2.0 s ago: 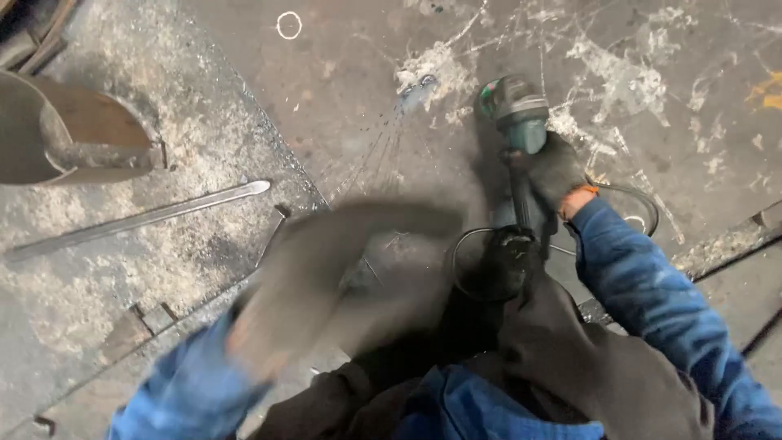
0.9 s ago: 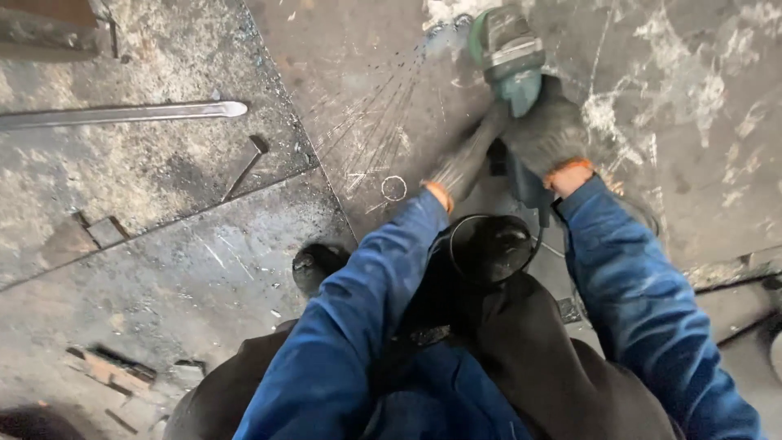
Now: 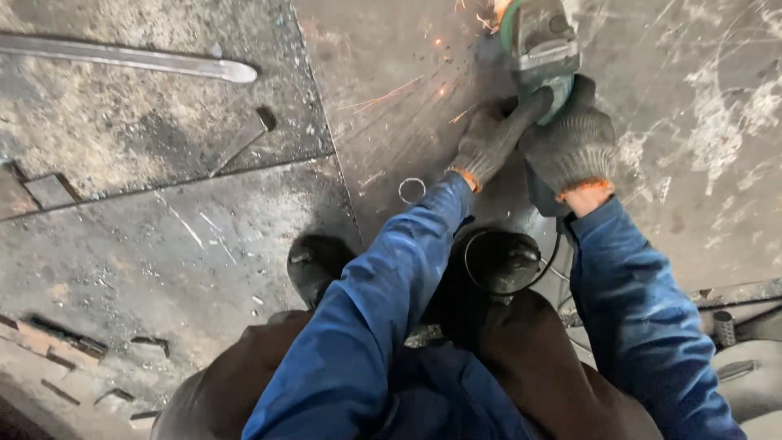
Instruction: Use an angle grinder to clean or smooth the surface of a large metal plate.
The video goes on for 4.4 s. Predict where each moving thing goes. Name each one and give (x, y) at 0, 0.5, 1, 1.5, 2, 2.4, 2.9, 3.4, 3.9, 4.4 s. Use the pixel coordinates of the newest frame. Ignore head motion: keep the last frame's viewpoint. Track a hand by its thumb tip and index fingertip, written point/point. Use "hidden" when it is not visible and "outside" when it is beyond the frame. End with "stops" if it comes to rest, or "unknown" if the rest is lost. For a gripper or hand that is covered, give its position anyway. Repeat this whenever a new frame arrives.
green corded angle grinder: (547, 92) (556, 80) (484, 89) (489, 125) (486, 130) (458, 131) (504, 135) (495, 130) (501, 133) (514, 130)
left hand: (541, 107)/(533, 111) (543, 111)/(536, 95) (513, 95)/(494, 70) (495, 137)/(473, 152) (495, 132)/(471, 159) (503, 133)/(482, 161) (512, 138)/(490, 146) (503, 139)/(480, 155) (501, 143)/(488, 170) (517, 135)/(500, 156)
right hand: (528, 109)/(570, 88) (515, 137)/(542, 124) (502, 181)/(522, 164) (480, 145)/(506, 145) (481, 149)/(499, 151) (440, 190)/(457, 189) (495, 151)/(517, 151) (495, 148)/(525, 145) (482, 149)/(517, 146) (509, 146)/(531, 148)

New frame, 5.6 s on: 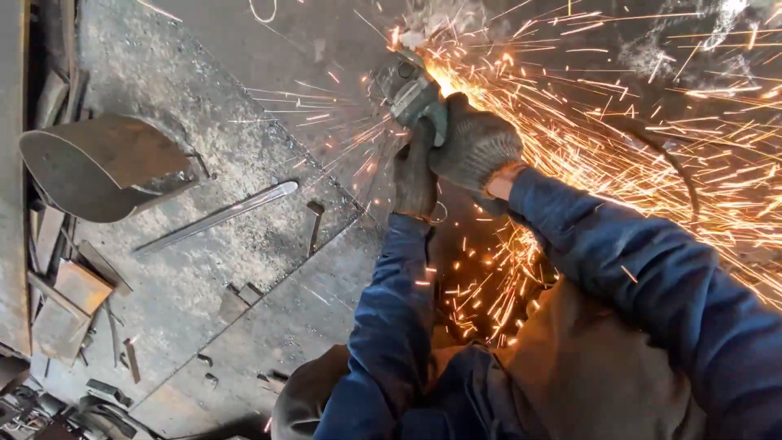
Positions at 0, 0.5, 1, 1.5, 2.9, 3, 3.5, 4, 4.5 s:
green corded angle grinder: (428, 114) (425, 117) (434, 115) (458, 59) (427, 38) (429, 36) (423, 39) (425, 32) (425, 28)
left hand: (429, 124)/(441, 145) (430, 121)/(437, 140) (429, 129)/(432, 127) (442, 86)/(447, 91) (405, 87)/(452, 59) (401, 87)/(451, 63) (403, 86)/(455, 65) (400, 86)/(454, 55) (398, 83)/(457, 57)
right hand: (423, 135)/(457, 114) (425, 135)/(454, 118) (431, 140)/(462, 118) (548, 134)/(559, 111) (443, 49)/(467, 1) (440, 52)/(464, 5) (447, 41)/(461, 2) (445, 33)/outside (443, 27)/outside

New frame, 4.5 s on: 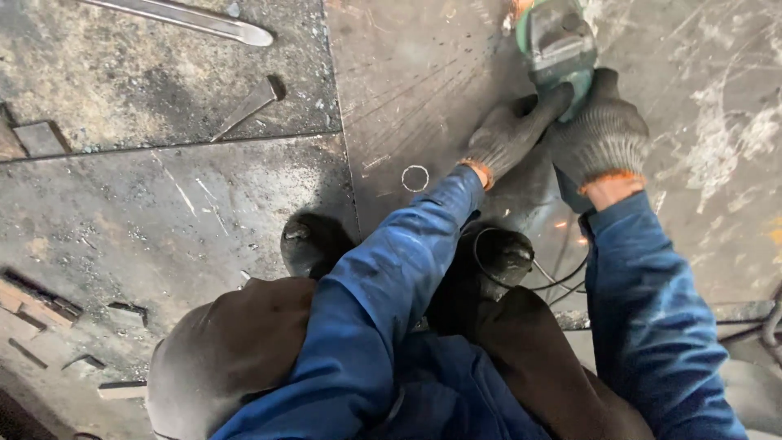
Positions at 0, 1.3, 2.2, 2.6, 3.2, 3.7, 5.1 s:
green corded angle grinder: (566, 86) (578, 94) (583, 97) (571, 95) (592, 105) (584, 106) (587, 98)
left hand: (569, 100)/(558, 123) (577, 113)/(564, 110) (585, 117)/(559, 113) (576, 111)/(555, 115) (593, 115)/(571, 122) (588, 121)/(563, 128) (584, 120)/(566, 136)
right hand: (555, 97)/(597, 84) (552, 109)/(600, 92) (568, 111)/(596, 98) (563, 105)/(595, 95) (580, 110)/(608, 106) (576, 113)/(598, 107) (568, 114)/(610, 97)

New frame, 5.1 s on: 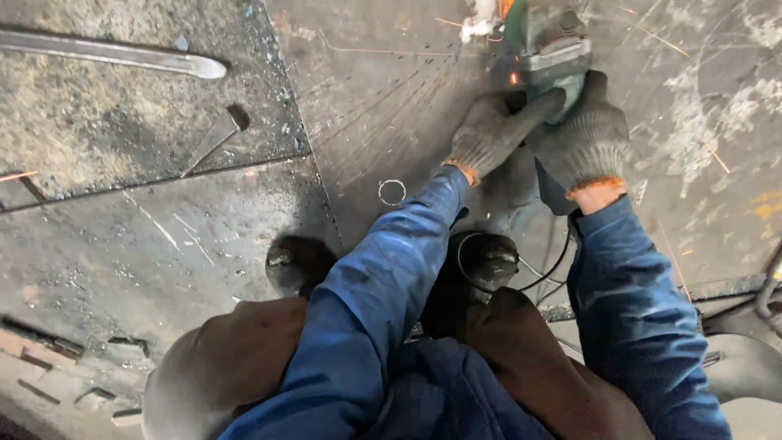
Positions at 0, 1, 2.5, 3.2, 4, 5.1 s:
left hand: (556, 109)/(541, 125) (551, 100)/(535, 114) (544, 101)/(530, 105) (553, 104)/(540, 103) (552, 101)/(537, 95) (546, 95)/(539, 97)
right hand: (541, 102)/(581, 83) (537, 94)/(579, 75) (536, 94)/(575, 75) (539, 94)/(582, 75) (544, 91)/(584, 71) (544, 83)/(577, 70)

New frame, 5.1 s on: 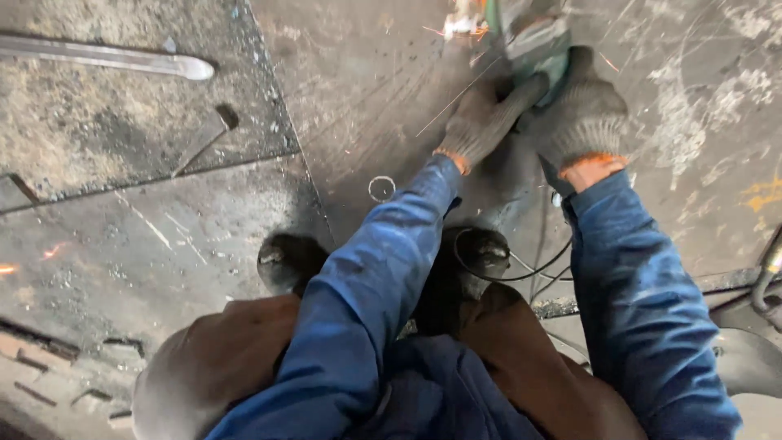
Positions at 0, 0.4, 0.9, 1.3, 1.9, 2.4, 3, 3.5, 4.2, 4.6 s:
right hand: (536, 79)/(568, 66) (538, 82)/(574, 60) (531, 77)/(574, 57) (533, 85)/(574, 60) (535, 84)/(574, 64) (530, 86)/(569, 68) (539, 97)/(568, 75) (540, 95)/(579, 67) (527, 92)/(573, 72) (542, 87)/(574, 71)

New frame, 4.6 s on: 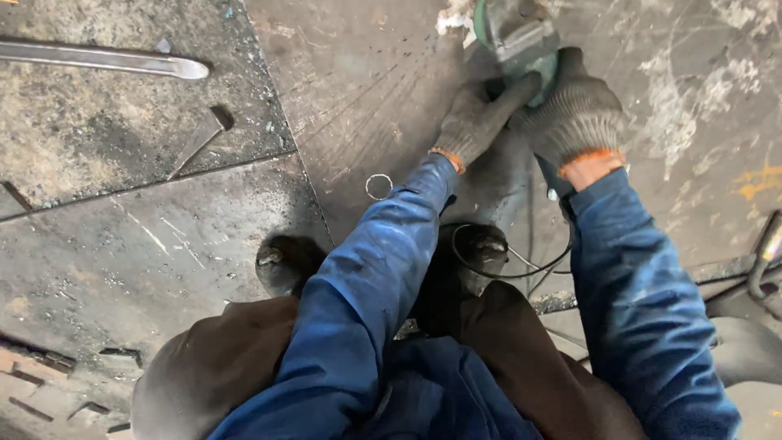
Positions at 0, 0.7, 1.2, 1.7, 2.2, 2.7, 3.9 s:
green corded angle grinder: (534, 71) (534, 72) (546, 80) (539, 75) (548, 81) (543, 72) (505, 67)
left hand: (537, 95)/(528, 95) (533, 94)/(526, 100) (540, 94)/(531, 100) (542, 97)/(530, 108) (544, 96)/(533, 99) (543, 96)/(525, 99) (510, 91)/(508, 95)
right hand: (540, 93)/(572, 78) (532, 101)/(569, 85) (532, 93)/(571, 76) (532, 98)/(571, 76) (528, 95)/(570, 79) (541, 86)/(573, 69) (514, 91)/(549, 81)

